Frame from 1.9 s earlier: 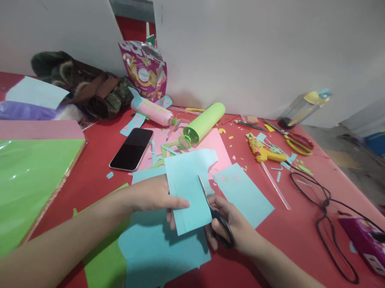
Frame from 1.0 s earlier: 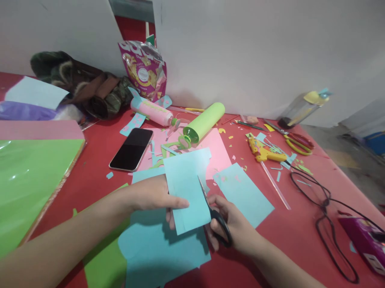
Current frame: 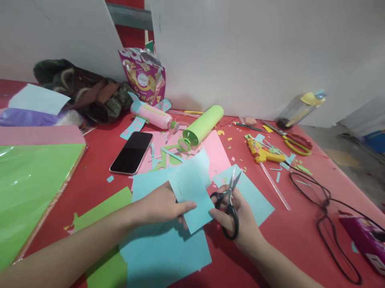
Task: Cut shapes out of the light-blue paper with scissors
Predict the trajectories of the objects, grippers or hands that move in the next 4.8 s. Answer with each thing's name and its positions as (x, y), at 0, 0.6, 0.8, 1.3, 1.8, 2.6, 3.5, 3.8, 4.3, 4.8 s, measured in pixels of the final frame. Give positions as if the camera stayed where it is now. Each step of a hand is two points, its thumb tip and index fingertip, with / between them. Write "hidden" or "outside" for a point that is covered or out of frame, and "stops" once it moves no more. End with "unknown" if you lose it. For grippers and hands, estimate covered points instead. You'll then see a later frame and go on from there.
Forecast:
black-handled scissors: (229, 200) (228, 200) (229, 200) (227, 203) (225, 206) (218, 205) (217, 209) stops
light-blue paper with template piece: (192, 190) (200, 191) (201, 191) (199, 196) (197, 197) (189, 178) (194, 200) (193, 202) (198, 208) (200, 213)
left hand: (199, 206)/(191, 221) (193, 180)/(192, 177) (191, 183)/(182, 153) (200, 198)/(203, 185) (199, 196)/(203, 189) (188, 177)/(190, 169) (193, 190)/(199, 181) (193, 192)/(199, 181) (198, 197)/(204, 186) (199, 201)/(204, 186)
right hand: (209, 209)/(219, 197) (209, 204)/(220, 194) (211, 201)/(221, 193) (208, 207)/(220, 198) (207, 209)/(218, 200) (218, 211)/(219, 201) (225, 221)/(212, 208) (224, 219)/(213, 208) (225, 217)/(213, 207) (222, 215)/(209, 204)

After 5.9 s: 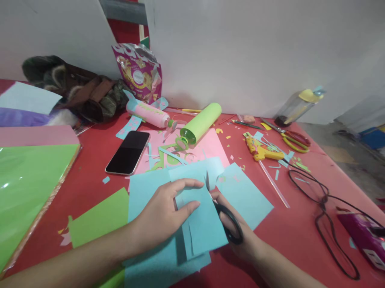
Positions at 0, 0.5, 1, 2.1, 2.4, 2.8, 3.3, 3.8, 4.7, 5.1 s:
left hand: (197, 200)/(201, 186) (197, 199)/(201, 186) (197, 199)/(200, 185) (195, 197)/(198, 182) (195, 197)/(199, 183) (195, 197)/(198, 181) (195, 196)/(196, 176) (194, 196)/(197, 176) (197, 200)/(200, 185) (196, 199)/(198, 183)

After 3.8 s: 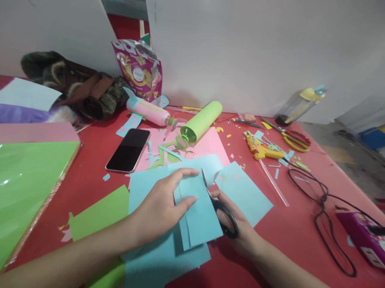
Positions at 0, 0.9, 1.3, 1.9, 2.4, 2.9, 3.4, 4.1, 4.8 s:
light-blue paper with template piece: (197, 206) (199, 209) (199, 209) (199, 211) (199, 211) (200, 212) stops
left hand: (194, 194)/(197, 174) (197, 198)/(200, 183) (197, 197)/(198, 181) (197, 198)/(201, 184) (197, 198)/(202, 183) (198, 199)/(202, 185) (198, 200)/(203, 185) (199, 200)/(204, 186) (199, 201)/(203, 181)

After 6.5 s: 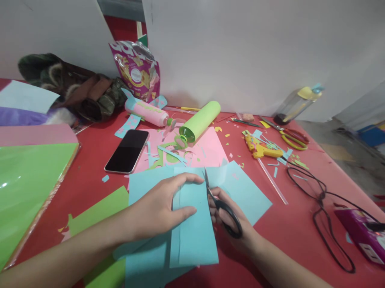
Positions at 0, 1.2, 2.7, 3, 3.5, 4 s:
light-blue paper with template piece: (193, 220) (189, 224) (194, 220) (193, 218) (186, 221) (183, 225)
left hand: (195, 206)/(202, 182) (192, 208)/(202, 184) (194, 206)/(202, 182) (193, 205)/(202, 182) (190, 206)/(200, 184) (188, 210)/(202, 186)

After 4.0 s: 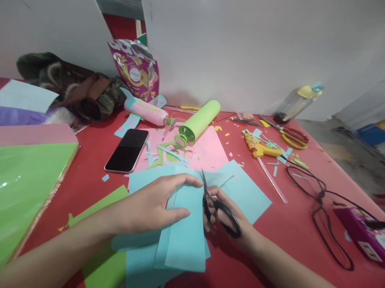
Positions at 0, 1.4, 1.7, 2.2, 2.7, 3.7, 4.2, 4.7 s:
black-handled scissors: (213, 202) (211, 202) (211, 202) (210, 201) (209, 201) (209, 204) (206, 206) (204, 207)
light-blue paper with template piece: (183, 224) (181, 224) (181, 223) (181, 222) (180, 222) (174, 227) (167, 230) (160, 230)
left hand: (188, 208)/(202, 185) (185, 208)/(201, 186) (185, 208)/(200, 187) (185, 207)/(200, 184) (183, 207)/(200, 186) (179, 211)/(199, 189) (173, 212)/(195, 192) (169, 212)/(193, 194)
right hand: (219, 211)/(208, 200) (222, 211)/(207, 202) (221, 212)/(208, 202) (217, 211)/(206, 200) (217, 213)/(207, 202) (216, 215)/(207, 204) (215, 219)/(206, 206) (214, 221)/(204, 208)

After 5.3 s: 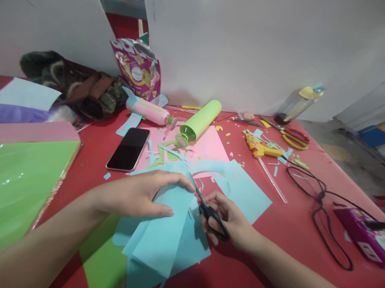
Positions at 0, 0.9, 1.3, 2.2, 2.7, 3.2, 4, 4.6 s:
black-handled scissors: (205, 208) (215, 203) (217, 200) (234, 160) (213, 158) (203, 175) (203, 180) (204, 180)
light-blue paper with template piece: (161, 226) (172, 250) (179, 229) (195, 163) (180, 158) (167, 149) (174, 155) (176, 155)
left hand: (170, 210)/(195, 192) (179, 244)/(201, 232) (180, 219)/(197, 226) (184, 168)/(185, 177) (176, 163)/(169, 165) (161, 152)/(151, 165) (169, 157)/(160, 167) (170, 157)/(162, 167)
right hand: (210, 218)/(204, 206) (204, 217)/(212, 194) (206, 209)/(216, 192) (219, 162)/(234, 155) (202, 160)/(215, 152) (199, 175)/(200, 170) (206, 184)/(196, 172) (205, 184)/(198, 175)

